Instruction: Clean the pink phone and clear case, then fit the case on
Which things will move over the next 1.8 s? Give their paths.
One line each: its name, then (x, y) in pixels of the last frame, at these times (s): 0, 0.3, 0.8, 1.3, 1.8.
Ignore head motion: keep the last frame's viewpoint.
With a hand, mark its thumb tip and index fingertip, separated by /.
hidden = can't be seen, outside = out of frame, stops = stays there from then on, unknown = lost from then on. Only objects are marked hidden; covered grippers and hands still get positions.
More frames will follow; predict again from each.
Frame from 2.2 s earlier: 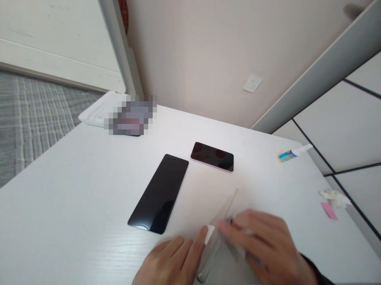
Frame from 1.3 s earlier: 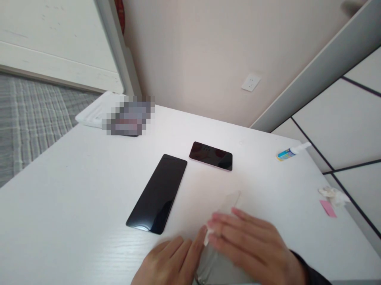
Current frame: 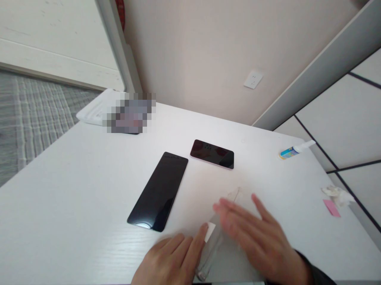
gray cleaning cloth: (238, 215) (236, 217) (233, 220) (242, 200) hidden
left hand: (181, 250)/(207, 231) (183, 250)/(208, 236) (181, 251)/(205, 240) (180, 252)/(205, 235) (187, 250)/(208, 232)
right hand: (239, 238)/(218, 226) (234, 249)/(211, 231) (235, 247)/(210, 227) (244, 226)/(214, 211) (230, 254)/(205, 238)

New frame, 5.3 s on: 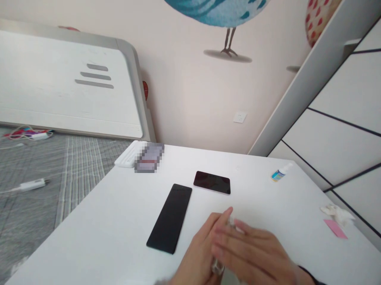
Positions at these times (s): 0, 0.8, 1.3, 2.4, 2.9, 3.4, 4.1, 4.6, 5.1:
clear phone case: hidden (216, 240) (212, 237) (213, 239) (216, 243) (216, 246) (214, 250) (214, 249) (217, 232)
gray cleaning cloth: hidden (256, 225) (234, 228) (228, 255) (238, 231) (224, 268) (232, 253) (239, 230) (250, 244)

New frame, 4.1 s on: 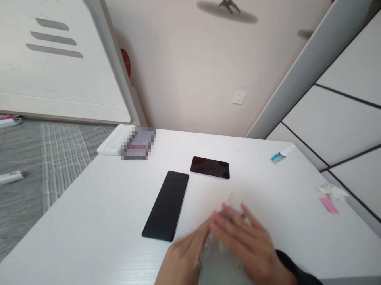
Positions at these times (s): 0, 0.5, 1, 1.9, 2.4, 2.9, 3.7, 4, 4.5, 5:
clear phone case: (213, 233) (213, 232) (217, 218) (213, 231) (211, 237) (211, 228) (210, 207) stops
pink phone: (210, 167) (210, 167) (210, 167) (210, 167) (210, 167) (210, 167) (211, 165) (207, 169) (203, 238) (201, 229)
gray cleaning cloth: (233, 237) (240, 215) (251, 226) (231, 218) (205, 237) (200, 248) (251, 167) (254, 165) (243, 174) (228, 188)
left hand: (197, 250)/(216, 222) (197, 250)/(215, 223) (201, 208)/(200, 187) unknown
right hand: (238, 237)/(214, 226) (238, 230)/(213, 217) (252, 219)/(238, 206) (228, 220)/(221, 222) (208, 231)/(203, 235) (210, 237)/(209, 244) (245, 165)/(242, 165) (249, 163)/(245, 163) (237, 174)/(235, 173) (223, 188)/(222, 189)

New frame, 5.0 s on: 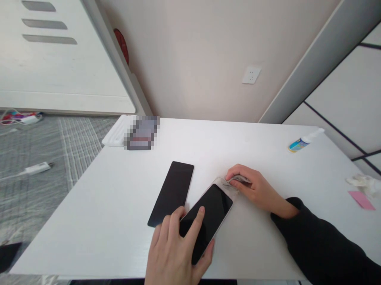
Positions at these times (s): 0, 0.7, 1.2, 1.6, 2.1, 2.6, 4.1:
pink phone: (206, 222) (210, 219) (210, 218) (209, 218) (212, 214) stops
gray cleaning cloth: (236, 180) (205, 229) (221, 186) (211, 212) (199, 233) (225, 200) (209, 206)
left hand: (203, 234)/(202, 209) (219, 256)/(184, 210) (220, 254)/(180, 208) (217, 247)/(181, 208) (211, 242)/(183, 207) (213, 243)/(184, 207) (215, 241)/(184, 206)
right hand: (230, 180)/(229, 181) (214, 225)/(207, 224) (212, 198)/(210, 197) (209, 216)/(206, 216) (209, 228)/(206, 232) (227, 210)/(221, 213) (225, 212)/(210, 209)

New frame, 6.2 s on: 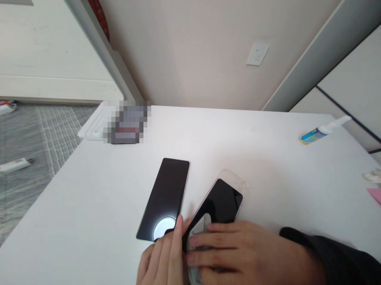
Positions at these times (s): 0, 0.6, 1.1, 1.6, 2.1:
pink phone: hidden (215, 225) (215, 236) (217, 225) (221, 229)
gray cleaning cloth: (198, 245) (246, 177) (243, 177) (244, 179) (248, 182)
right hand: (220, 253)/(212, 247) (243, 174)/(234, 173) (243, 169)/(233, 171) (242, 169)/(233, 172) (241, 180)/(235, 177)

